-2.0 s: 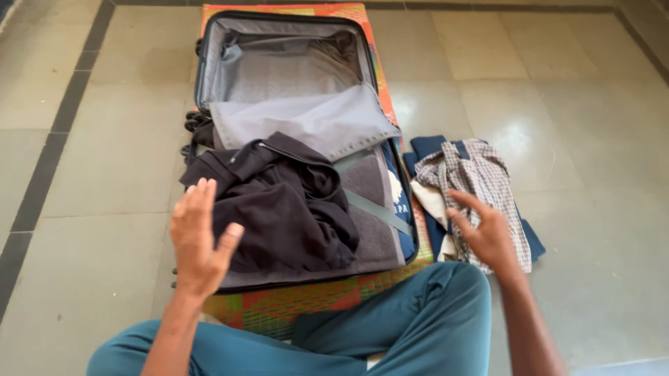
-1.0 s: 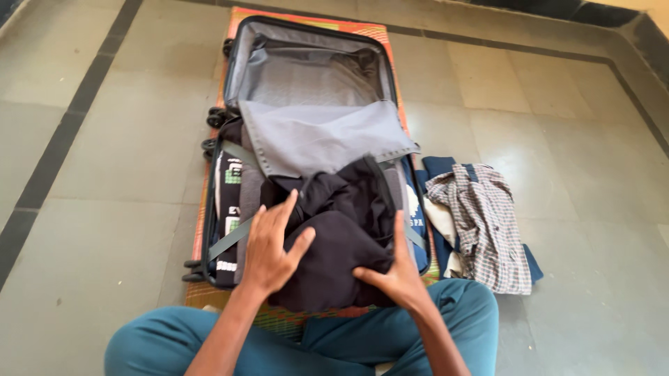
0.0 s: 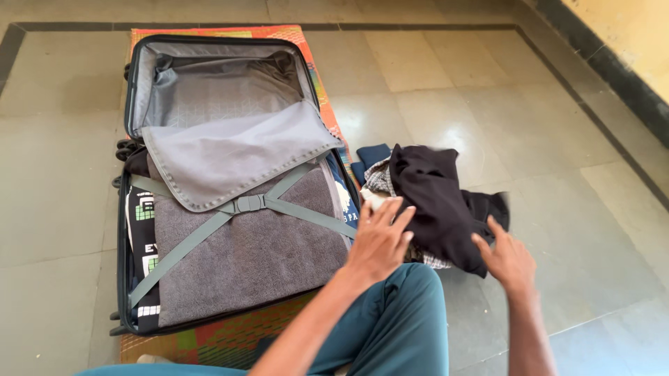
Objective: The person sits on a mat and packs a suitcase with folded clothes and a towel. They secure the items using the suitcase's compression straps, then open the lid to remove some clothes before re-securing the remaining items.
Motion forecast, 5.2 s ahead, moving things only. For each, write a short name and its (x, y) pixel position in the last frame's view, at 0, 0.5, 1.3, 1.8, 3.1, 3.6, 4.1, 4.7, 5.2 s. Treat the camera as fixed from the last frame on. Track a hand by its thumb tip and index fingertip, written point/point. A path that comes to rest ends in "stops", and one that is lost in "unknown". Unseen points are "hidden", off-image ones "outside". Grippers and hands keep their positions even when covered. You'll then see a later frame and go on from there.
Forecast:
grey suitcase divider flap: (235, 155) (235, 155) (235, 155) (235, 155) (240, 161) (242, 161) (252, 66) (231, 102) (231, 102)
left hand: (408, 232)/(406, 205) (245, 246)/(231, 201) (220, 221)/(218, 198) (264, 185)/(257, 162) (258, 204)/(254, 190) (260, 206)/(256, 187) (245, 71)/(240, 34) (221, 243)/(206, 205) (238, 241)/(218, 201)
right hand: (464, 235)/(483, 208) (392, 232)/(408, 199) (303, 222)/(320, 186) (304, 220)/(322, 186) (303, 220)/(324, 194) (304, 222)/(326, 196) (307, 222)/(326, 187) (306, 221)/(325, 186) (303, 206)/(311, 185)

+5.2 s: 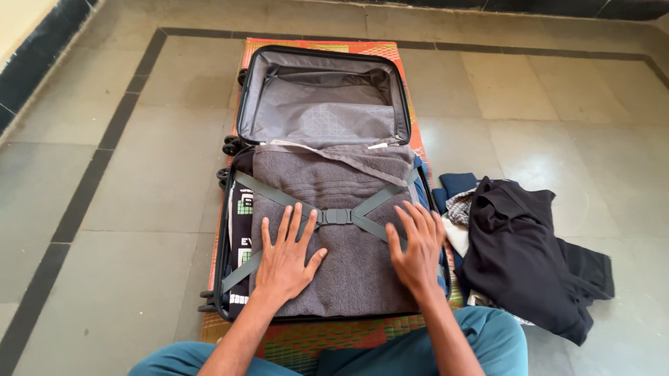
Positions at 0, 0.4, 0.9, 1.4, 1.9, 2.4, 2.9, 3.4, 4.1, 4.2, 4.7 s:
left hand: (325, 251)/(313, 211) (327, 249)/(314, 210) (325, 247)/(315, 209) (314, 161)/(300, 142) (313, 164)/(298, 153) (311, 164)/(298, 150) stops
right hand: (389, 228)/(399, 208) (377, 170)/(386, 146) (360, 160)/(374, 145) (361, 165)/(372, 152) (361, 167)/(371, 154) (362, 164)/(371, 149) (364, 153)/(376, 137) (376, 158)/(394, 153) (377, 160)/(395, 154) (377, 161)/(395, 154) (388, 182)/(414, 156)

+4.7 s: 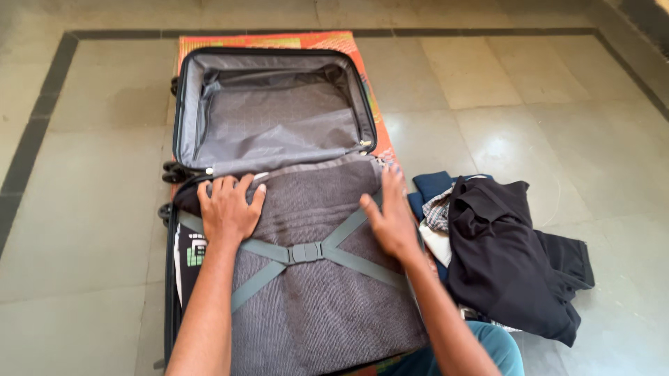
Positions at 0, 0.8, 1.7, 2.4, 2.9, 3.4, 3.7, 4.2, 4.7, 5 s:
left hand: (262, 186)/(249, 175) (289, 277)/(274, 236) (284, 308)/(261, 264) (317, 346)/(305, 290) (312, 362)/(297, 295) (314, 357)/(298, 295) (312, 362)/(298, 298) (195, 345)/(193, 328) (192, 367)/(189, 313) outside/(181, 331)
right hand: (356, 201)/(382, 167) (369, 229)/(381, 197) (348, 309)/(358, 257) (306, 337)/(302, 290) (338, 314)/(349, 269) (339, 313)/(350, 269) (340, 314)/(349, 270) (339, 313)/(350, 271) (339, 311)/(348, 269) (337, 308)/(346, 267)

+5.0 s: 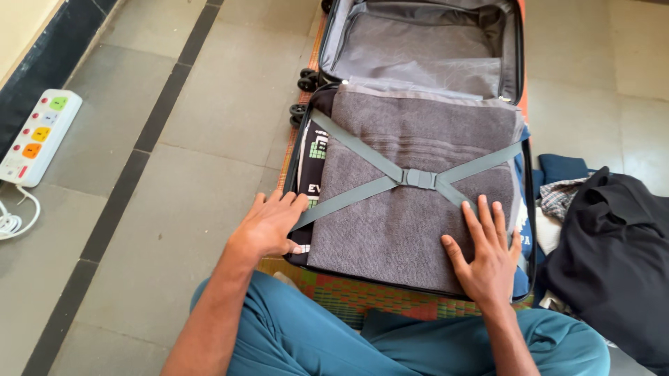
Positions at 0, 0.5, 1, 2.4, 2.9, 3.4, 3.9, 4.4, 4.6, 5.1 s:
left hand: (295, 252)/(301, 210) (298, 243)/(311, 196) (333, 196)/(316, 151) (358, 114)/(329, 88) (342, 140)/(317, 122) (341, 132)/(321, 127) (351, 119)/(326, 95) (387, 141)/(371, 100) (416, 201)/(414, 160) (405, 193)/(412, 167)

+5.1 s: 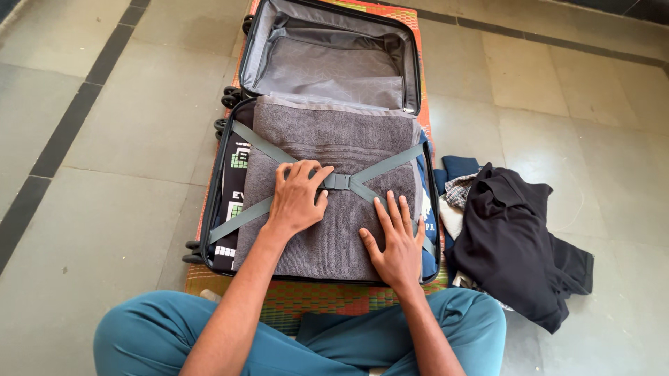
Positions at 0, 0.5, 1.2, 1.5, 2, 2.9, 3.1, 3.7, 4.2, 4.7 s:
left hand: (325, 192)/(329, 169) (327, 194)/(328, 173) (326, 193)/(327, 173) (325, 193)/(327, 175) (327, 192)/(327, 172) (332, 189)/(328, 178) (333, 188)/(330, 180) (333, 186)/(332, 184) (317, 185)/(320, 181) (320, 185)/(321, 185)
right hand: (362, 231)/(378, 199) (360, 232)/(376, 200) (360, 233)/(376, 199) (360, 233)/(376, 200) (360, 233)/(376, 200) (350, 181)/(351, 174) (352, 186)/(354, 179) stops

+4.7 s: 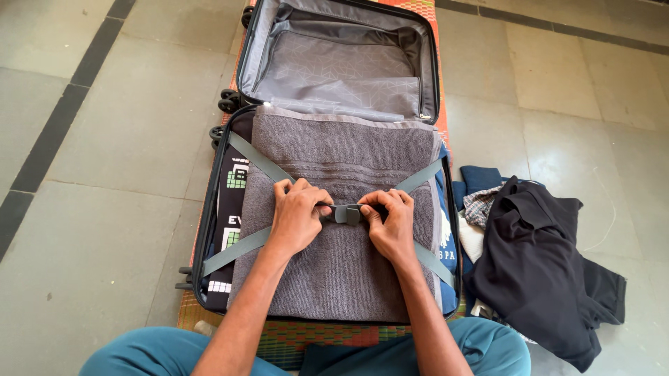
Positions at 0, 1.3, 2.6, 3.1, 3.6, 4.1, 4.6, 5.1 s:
grey-green compression strap with buckle: (311, 211) (310, 213) (227, 149) (226, 197) stops
grey-green compression strap with buckle: (377, 212) (379, 212) (461, 182) (473, 230) (461, 227) stops
left hand: (327, 207)/(329, 207) (336, 214)/(338, 210) (228, 170)/(226, 161) (160, 181)/(125, 193) (353, 215)/(348, 176) (353, 212)/(347, 174) (449, 179)/(454, 140) (441, 166)/(444, 130)
right hand: (363, 207)/(364, 205) (369, 206)/(369, 204) (475, 185)/(470, 183) (499, 215)/(500, 216) (392, 190)/(413, 157) (396, 203)/(417, 172) (386, 245)/(428, 209) (383, 244)/(425, 209)

